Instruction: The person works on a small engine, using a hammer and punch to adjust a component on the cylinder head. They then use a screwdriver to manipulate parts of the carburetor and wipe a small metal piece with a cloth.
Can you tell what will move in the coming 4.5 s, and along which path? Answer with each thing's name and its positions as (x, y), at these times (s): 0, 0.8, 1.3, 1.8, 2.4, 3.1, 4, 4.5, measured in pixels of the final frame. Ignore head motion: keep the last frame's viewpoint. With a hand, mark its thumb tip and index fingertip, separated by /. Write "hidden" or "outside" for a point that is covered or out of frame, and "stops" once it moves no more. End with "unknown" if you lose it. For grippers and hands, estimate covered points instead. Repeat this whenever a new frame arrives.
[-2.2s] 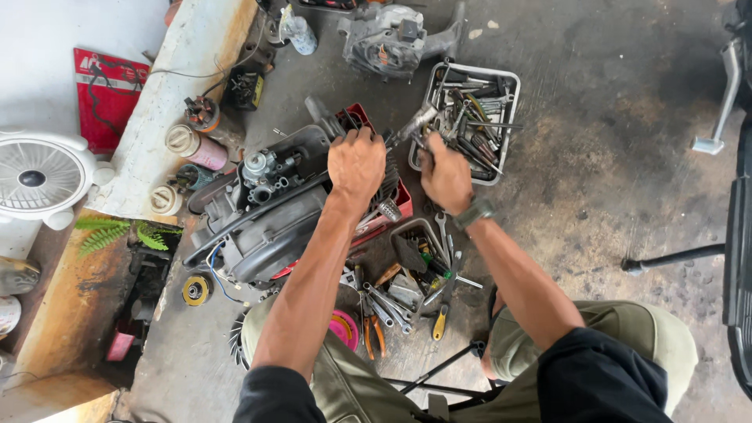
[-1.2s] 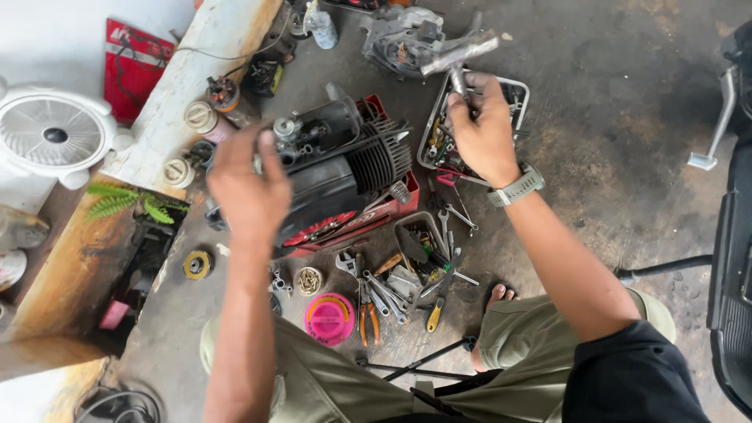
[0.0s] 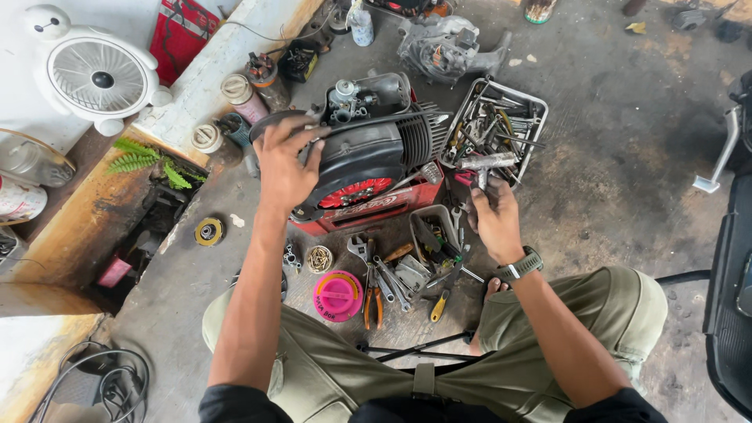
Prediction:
metal T-shaped hammer tool: (484, 166) (454, 223) (431, 229) (428, 231) (424, 234) (418, 238) stops
left hand: (319, 142)/(329, 132) (379, 248)/(376, 245) (385, 263)/(382, 255) (387, 284)/(385, 271) (349, 303)/(350, 286) (197, 252)/(218, 249) (197, 243)/(223, 235) (199, 237)/(226, 228)
right hand: (478, 190)/(477, 184) (458, 233)/(458, 231) (435, 240)/(438, 235) (425, 244)/(432, 236) (406, 250)/(399, 253) (417, 231)/(408, 232) (435, 215)/(429, 216) (431, 226)/(425, 228)

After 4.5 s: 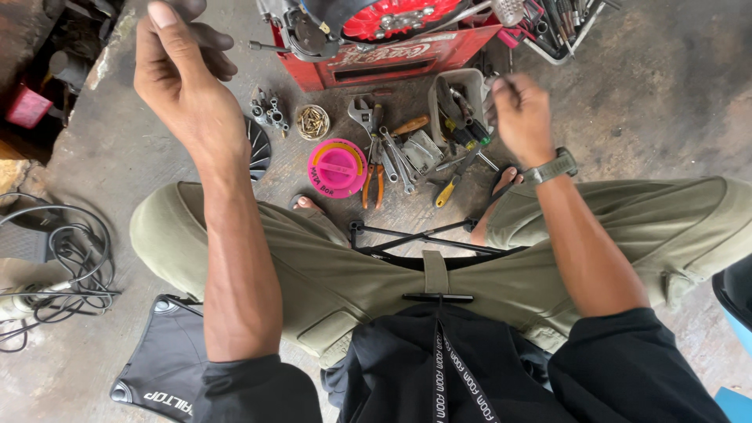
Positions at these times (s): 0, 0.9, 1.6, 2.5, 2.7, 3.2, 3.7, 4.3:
grey metal carburetor: (269, 112) (269, 113) (270, 112) (349, 134) (397, 127) (401, 147) (400, 140) (369, 126)
left hand: (156, 17)/(207, 17) outside outside (201, 86)/(253, 70) (343, 99)/(405, 89) (369, 121)/(414, 119) (378, 110)/(408, 102) (330, 105)/(393, 103)
right hand: (498, 86)/(486, 88) (280, 128)/(274, 107) (278, 126)/(273, 103) (353, 171)/(353, 112) (413, 169)/(426, 107) (427, 193)/(435, 139) (474, 121)/(466, 106) (471, 136)/(473, 125)

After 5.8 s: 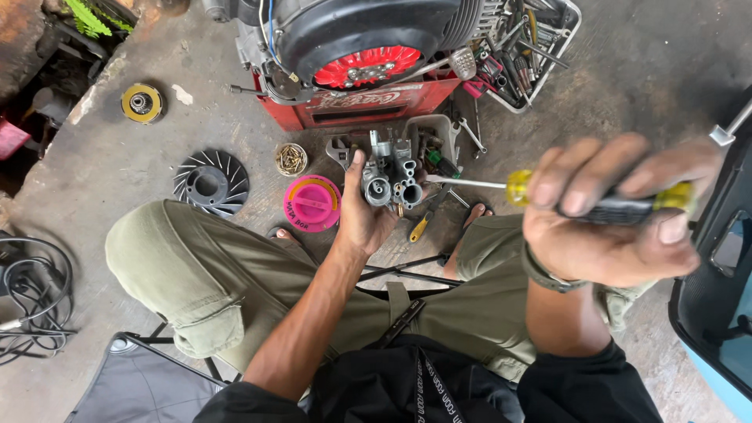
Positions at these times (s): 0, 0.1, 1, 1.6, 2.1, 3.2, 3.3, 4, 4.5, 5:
grey metal carburetor: (389, 176) (393, 176) (388, 176) (383, 181) (380, 177) (384, 182) (385, 183) (341, 176) (343, 181) (351, 184)
yellow and black screwdriver: (576, 200) (559, 204) (470, 206) (455, 228) (437, 195) (434, 175) (432, 175) (447, 142) (437, 134) (435, 136)
left hand: (359, 155)/(406, 155) (362, 155)/(402, 154) (359, 156)/(387, 157) (357, 161)/(379, 164) (349, 157)/(390, 160) (355, 164)/(390, 164) (358, 165)/(390, 167) (311, 171)/(340, 163) (315, 172)/(342, 168) (323, 175)/(351, 169)
right hand: (679, 224)/(635, 191) (652, 221)/(605, 200) (508, 203)/(489, 198) (489, 257)/(464, 247) (458, 201)/(485, 171) (444, 188)/(462, 145) (448, 188)/(462, 145) (438, 97)/(428, 73) (435, 90)/(416, 68) (432, 91)/(420, 67)

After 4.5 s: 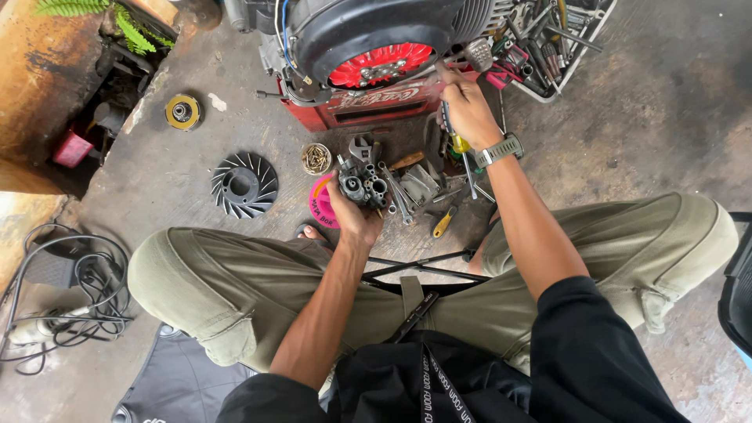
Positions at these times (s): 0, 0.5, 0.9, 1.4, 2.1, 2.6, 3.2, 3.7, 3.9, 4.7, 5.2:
grey metal carburetor: (362, 181) (369, 183) (370, 183) (332, 173) (327, 171) (335, 169) (338, 166) (343, 166) (344, 166) (355, 166) (350, 160)
yellow and black screwdriver: (454, 132) (452, 132) (455, 130) (457, 129) (454, 131) (453, 130) (452, 129) (451, 135) (460, 127) (443, 147) (456, 125)
left hand: (335, 173)/(361, 168) (343, 176)/(370, 169) (344, 176)/(373, 172) (303, 171)/(336, 157) (298, 170)/(332, 158) (305, 165)/(341, 153) (308, 165)/(343, 150) (312, 163)/(348, 149) (311, 164)/(345, 149) (317, 155)/(365, 150) (331, 154)/(351, 146)
right hand: (450, 88)/(430, 67) (447, 89)/(435, 66) (448, 86)/(433, 102) (448, 84)/(450, 110) (449, 88)/(448, 106) (448, 89)/(439, 66) (449, 90)/(433, 101) (439, 99)/(432, 71) (450, 95)/(446, 73) (417, 158)/(420, 129) (435, 131)/(442, 104)

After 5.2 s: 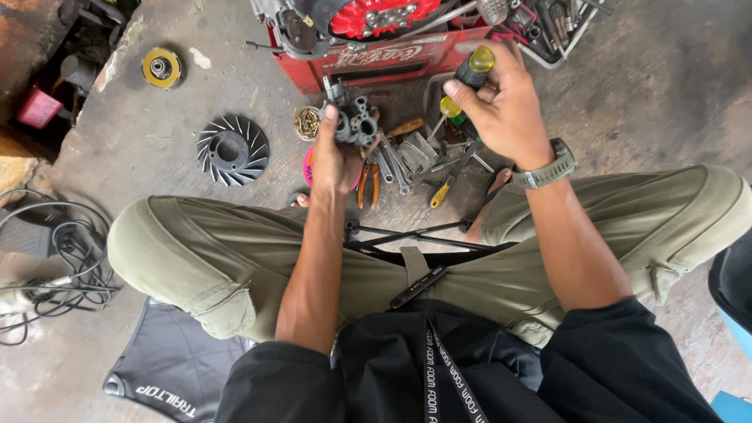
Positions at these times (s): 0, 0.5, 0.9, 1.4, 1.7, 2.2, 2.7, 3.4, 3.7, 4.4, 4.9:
grey metal carburetor: (350, 119) (322, 169) (320, 169) (326, 169) (329, 169) stops
yellow and black screwdriver: (466, 82) (444, 114) (404, 149) (380, 156) (387, 160) (403, 163) stops
dark grey cloth-like sheet: hidden hidden hidden hidden hidden hidden (470, 99) (475, 74) (476, 76) (479, 74) (484, 70)
left hand: (330, 109)/(351, 103) (315, 155)/(306, 169) (311, 160)/(305, 171) (321, 165)/(308, 185) (315, 159)/(301, 175) (313, 130)/(292, 137) (388, 102)/(381, 99) (484, 143)/(491, 112) (473, 141)/(481, 128) (469, 141)/(459, 130) (460, 151)/(469, 140)
right hand: (449, 83)/(459, 52) (437, 117)/(452, 103) (402, 158)/(409, 144) (386, 178)/(379, 160) (390, 178)/(382, 160) (408, 125)/(428, 114) (480, 103)/(489, 97) (486, 75)/(498, 71) (487, 71)/(499, 70) stops

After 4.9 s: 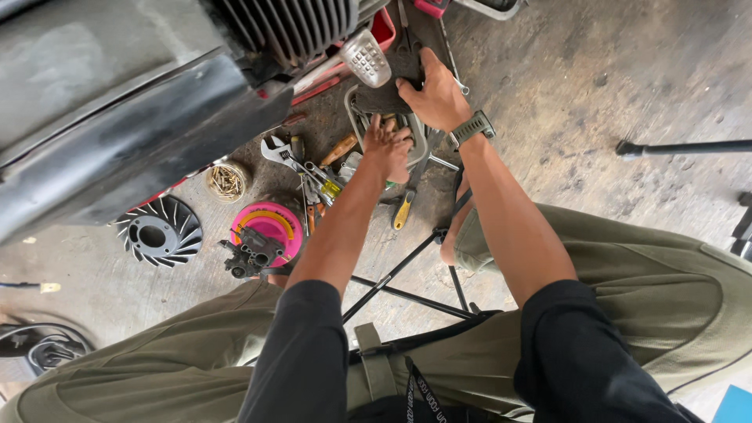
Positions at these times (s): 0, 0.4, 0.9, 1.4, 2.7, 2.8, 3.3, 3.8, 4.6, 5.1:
green and black screwdriver: hidden (378, 187) (378, 187) hidden (376, 106) (378, 111) (384, 115) (383, 115) (386, 112) (389, 108)
dark grey cloth-like sheet: (390, 85) (394, 85) (396, 80) (420, 61) (402, 84) stops
left hand: (399, 170)/(408, 146) (393, 160)/(386, 153) (394, 157)/(388, 151) (398, 158)/(395, 143) (400, 131)/(373, 104) (383, 130)/(375, 114) (348, 156)/(375, 165) (373, 145)/(381, 141) (368, 155)/(375, 143) (368, 162)/(371, 151)
right hand: (398, 81)/(416, 79) (397, 79)/(410, 72) (406, 70)/(413, 70) (444, 56)/(449, 57) (387, 112)/(413, 66) (389, 118)/(416, 58) (388, 111)/(411, 54) (387, 109)/(409, 50) (391, 109)/(417, 52) (392, 105)/(416, 49)

